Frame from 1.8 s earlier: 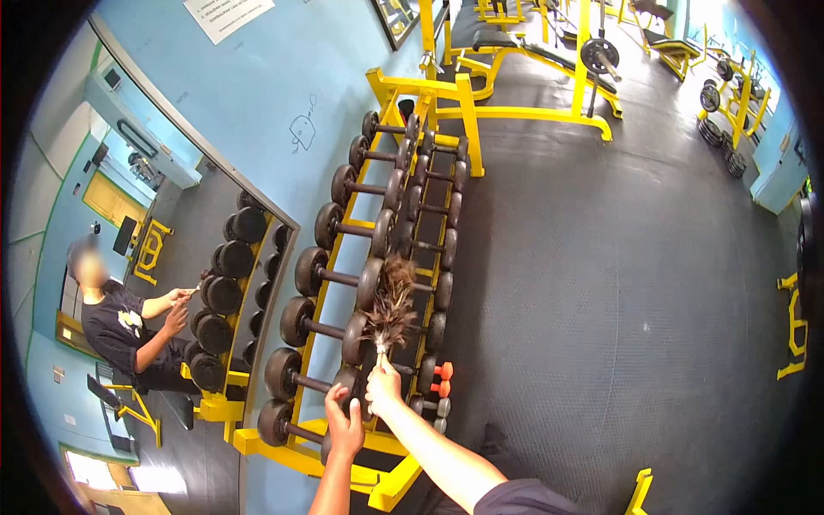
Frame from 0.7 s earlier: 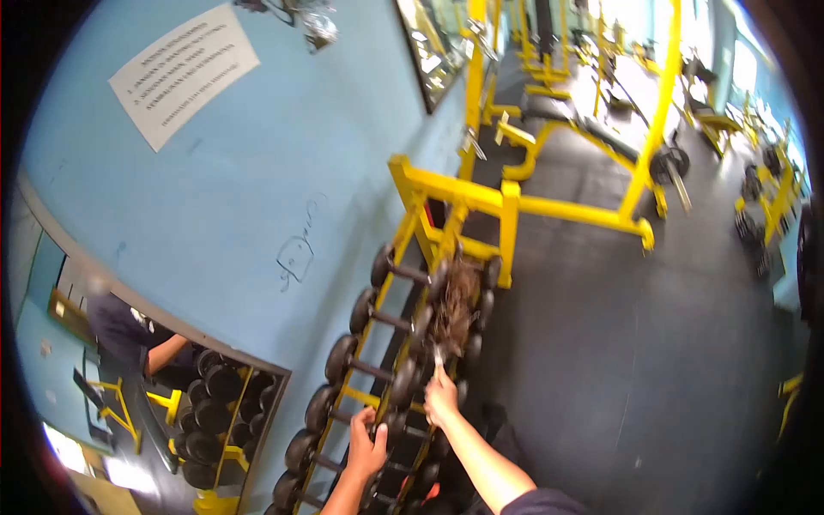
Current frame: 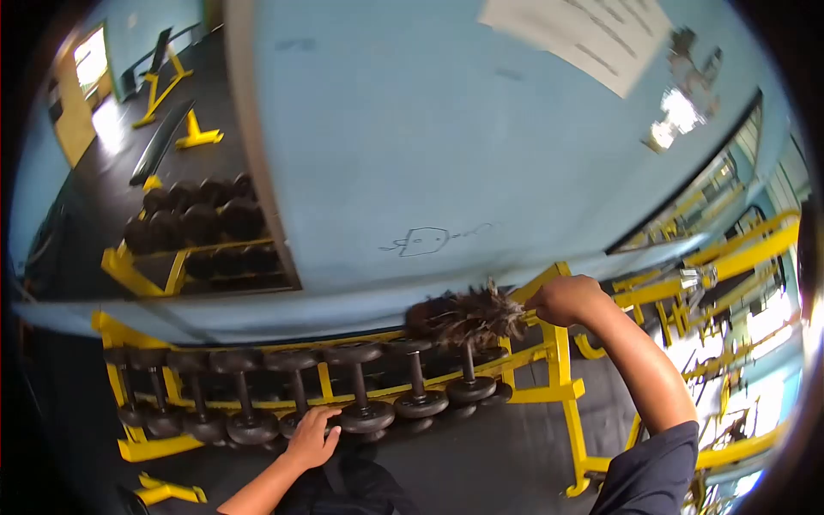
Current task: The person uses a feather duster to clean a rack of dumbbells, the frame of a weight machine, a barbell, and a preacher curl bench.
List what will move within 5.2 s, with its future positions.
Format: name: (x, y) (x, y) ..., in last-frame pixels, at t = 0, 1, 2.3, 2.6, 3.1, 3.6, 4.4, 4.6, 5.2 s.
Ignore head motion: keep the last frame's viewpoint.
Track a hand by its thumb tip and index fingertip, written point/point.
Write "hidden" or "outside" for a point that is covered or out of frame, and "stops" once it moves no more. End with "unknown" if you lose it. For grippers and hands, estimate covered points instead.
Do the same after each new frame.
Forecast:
brown feather duster: (476, 318) (175, 345) (174, 354) (212, 345) (273, 412) (346, 426) (501, 385) (513, 401) (526, 377)
left hand: (339, 431)/(337, 413) (195, 431)/(187, 416) (162, 444)/(153, 436) (171, 447)/(181, 440) (215, 460)/(224, 452) (253, 462)/(254, 452) (383, 478)/(362, 467) (432, 466)/(406, 458) (489, 453)/(478, 438)
right hand: (547, 310)/(550, 308) (212, 339)/(207, 331) (234, 407)/(212, 389) (289, 402)/(267, 385) (384, 419)/(356, 411) (453, 439)/(434, 426) (509, 457)/(512, 443) (521, 467)/(523, 453) (540, 422)/(542, 405)

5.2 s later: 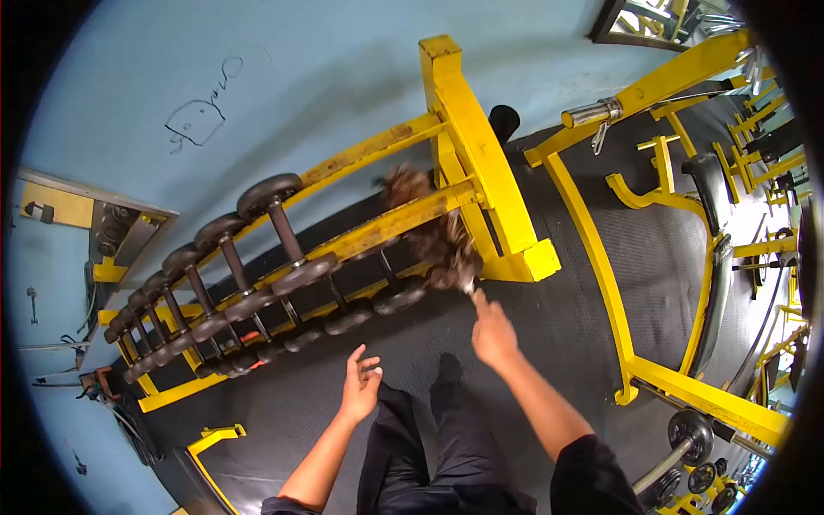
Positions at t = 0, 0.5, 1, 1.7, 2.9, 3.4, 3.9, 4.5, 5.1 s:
brown feather duster: (440, 242) (414, 231) (274, 305) (190, 346) (257, 363) (341, 325) (475, 290) (492, 299) (398, 324)
left hand: (379, 374)/(362, 349) (374, 381)/(359, 362) (301, 419)/(290, 406) (264, 447)/(259, 442) (268, 422)/(264, 415) (321, 389)/(316, 374) (389, 350)/(386, 333) (382, 367)/(376, 351) (355, 389)/(352, 379)
right hand: (480, 324)/(482, 292) (435, 248)/(437, 240) (302, 313)/(294, 299) (199, 344)/(199, 337) (297, 389)/(299, 382) (389, 373)/(394, 368) (473, 369)/(475, 366) (539, 338)/(545, 337) (458, 327)/(462, 325)

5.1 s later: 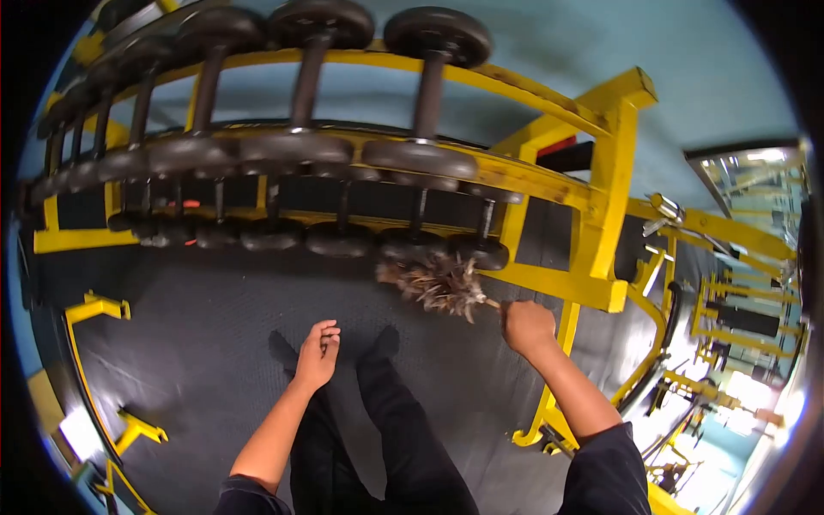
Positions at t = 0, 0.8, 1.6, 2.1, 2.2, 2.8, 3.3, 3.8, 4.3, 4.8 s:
brown feather duster: (436, 283) (195, 274) (93, 268) (150, 316) (167, 330) (452, 445) (697, 300) (666, 192) (665, 231) (676, 169)
left hand: (335, 339)/(334, 324) (205, 351)/(199, 339) (159, 370)/(156, 365) (155, 402)/(155, 396) (155, 404)/(154, 397) (162, 357)/(162, 330) (454, 405)/(452, 366) (579, 313)/(573, 283) (646, 277)/(645, 264) (631, 244)/(630, 237)
right hand: (513, 319)/(512, 318) (239, 285)/(245, 278) (105, 265)/(106, 258) (172, 339)/(184, 339) (205, 368)/(219, 364) outside (630, 413)/(642, 395) (639, 315)/(641, 292) (631, 341)/(639, 321) (641, 251)/(637, 239)

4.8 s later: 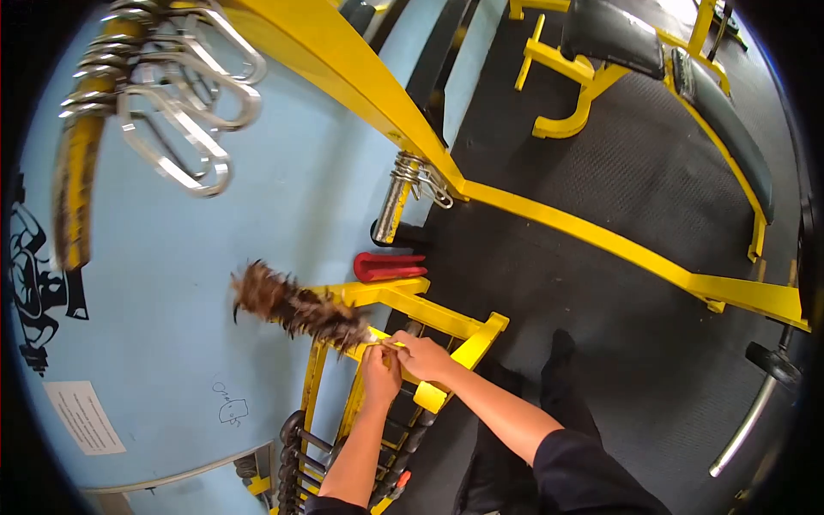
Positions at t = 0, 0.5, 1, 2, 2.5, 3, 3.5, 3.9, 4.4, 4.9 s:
brown feather duster: (309, 310) (448, 318) (488, 326) (491, 331) (498, 287) (424, 298) (376, 314) (178, 90) (341, 253) (591, 121)
left hand: (396, 352)/(389, 352) (404, 343)/(400, 347) (400, 341)/(400, 345) (401, 342)/(400, 345) (401, 346)/(396, 346) (394, 360)/(384, 349) (348, 353)/(333, 342) (116, 343)/(112, 313) (62, 277)/(55, 250) (151, 296)/(140, 258)
right hand: (398, 351)/(392, 342) (508, 350)/(503, 344) (524, 377)/(523, 369) (468, 410)/(466, 410) (516, 388)/(516, 385) (516, 371)/(516, 362) (536, 332)/(524, 314) (550, 334)/(523, 277) (551, 342)/(546, 314) (633, 391)/(642, 359)

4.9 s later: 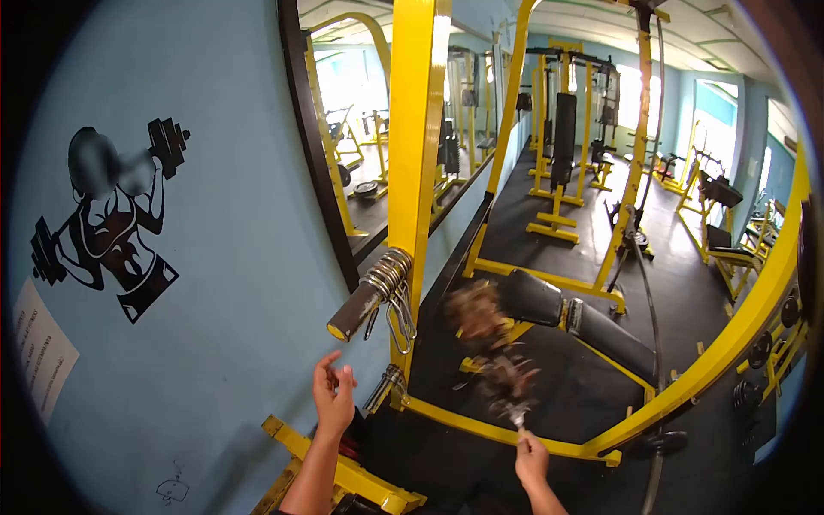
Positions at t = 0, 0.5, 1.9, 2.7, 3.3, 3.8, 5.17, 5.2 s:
brown feather duster: (496, 358) (458, 104) hidden (772, 224) (618, 434) (616, 435) (577, 465) (567, 465)
left hand: (348, 371)/(335, 353) (348, 345)/(309, 307) (362, 326)/(334, 297) (559, 365)/(546, 332) (585, 429)/(580, 411) (553, 453)/(546, 438) (511, 451)/(511, 438) (508, 452)/(507, 439)
right hand: (519, 438)/(520, 430) (459, 229)/(456, 209) unknown

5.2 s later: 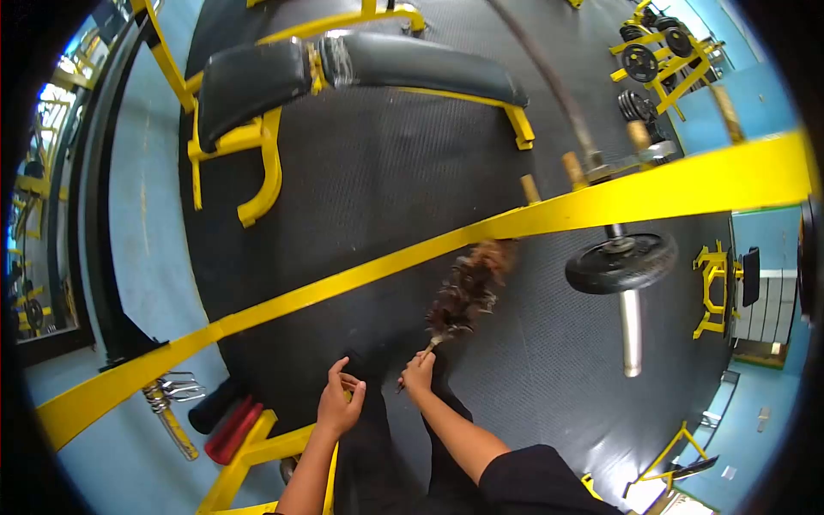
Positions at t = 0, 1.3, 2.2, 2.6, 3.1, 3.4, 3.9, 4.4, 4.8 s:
brown feather duster: (466, 294) (138, 373) (285, 319) (440, 280) (495, 275) (547, 334) (647, 337) (684, 352) (661, 337)
left hand: (363, 386)/(345, 362) (242, 446)/(215, 439) (267, 402)/(258, 394) (303, 383)/(296, 371) (409, 355)/(403, 339) (486, 379)/(480, 357) (566, 388)/(565, 363) (646, 366)/(651, 350) (639, 325)/(655, 274)
right hand: (418, 356)/(421, 352) (236, 465)/(222, 448) (320, 328)/(314, 319) (480, 312)/(477, 300) (477, 312)/(472, 317) (501, 423)/(491, 417) (556, 431)/(552, 416) (636, 419)/(624, 410) (657, 391)/(651, 380)

